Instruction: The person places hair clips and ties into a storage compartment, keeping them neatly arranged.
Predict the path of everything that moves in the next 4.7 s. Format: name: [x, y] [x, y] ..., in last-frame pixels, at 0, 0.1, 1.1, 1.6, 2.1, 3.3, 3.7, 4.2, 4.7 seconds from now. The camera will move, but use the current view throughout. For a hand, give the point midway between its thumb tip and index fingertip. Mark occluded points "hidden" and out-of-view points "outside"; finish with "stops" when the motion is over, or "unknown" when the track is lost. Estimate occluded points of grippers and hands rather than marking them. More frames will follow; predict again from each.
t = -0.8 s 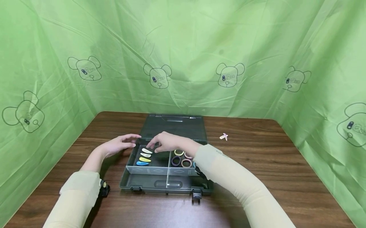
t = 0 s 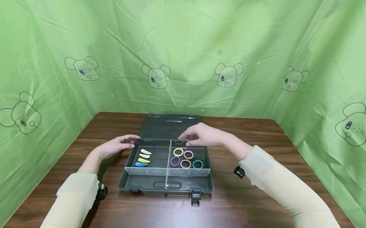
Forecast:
pink snap hair clip: hidden hidden [224, 136] [224, 136] [224, 135] [223, 134] [221, 132] [218, 126] [211, 123]
right hand: [182, 143] [186, 141] [225, 132] [224, 135] [223, 136] [224, 134] [223, 132] [218, 126] [211, 122]

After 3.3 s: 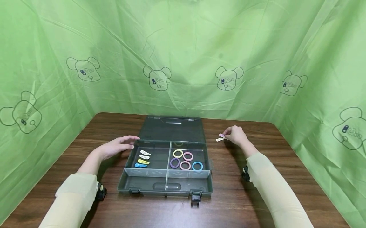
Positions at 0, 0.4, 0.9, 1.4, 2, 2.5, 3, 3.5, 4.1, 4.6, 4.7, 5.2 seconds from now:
pink snap hair clip: [222, 136] [221, 134] [218, 128] [211, 124] [196, 126] [176, 135] [162, 149] [156, 156] [156, 164] stops
right hand: [224, 136] [223, 134] [219, 128] [211, 124] [195, 126] [176, 135] [161, 148] [156, 155] [155, 162] stops

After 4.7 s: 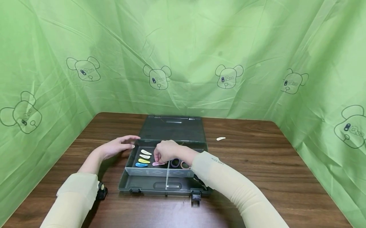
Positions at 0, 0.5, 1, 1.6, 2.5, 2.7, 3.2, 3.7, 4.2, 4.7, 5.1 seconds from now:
right hand: [157, 164] [156, 164] [154, 163] [167, 158] [206, 133] [212, 130] [219, 129] [222, 129] [223, 134] [221, 138] [221, 140]

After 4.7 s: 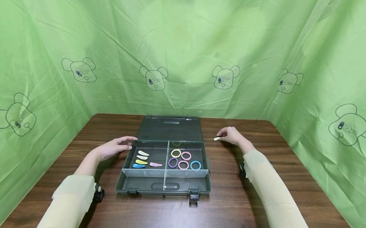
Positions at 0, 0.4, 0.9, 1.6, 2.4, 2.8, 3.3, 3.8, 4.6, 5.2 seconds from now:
cream snap hair clip: [217, 139] [217, 139] [217, 139] [218, 139] [216, 135] [212, 134] [204, 131] [192, 129] [168, 135] [157, 148]
right hand: [219, 139] [219, 140] [219, 140] [219, 140] [217, 136] [213, 134] [205, 132] [192, 130] [167, 135] [156, 148]

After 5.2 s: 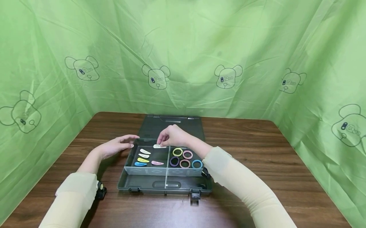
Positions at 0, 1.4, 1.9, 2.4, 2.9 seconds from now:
cream snap hair clip: [159, 146] [159, 156] stops
right hand: [157, 146] [158, 156] [158, 156] [157, 156] [158, 152]

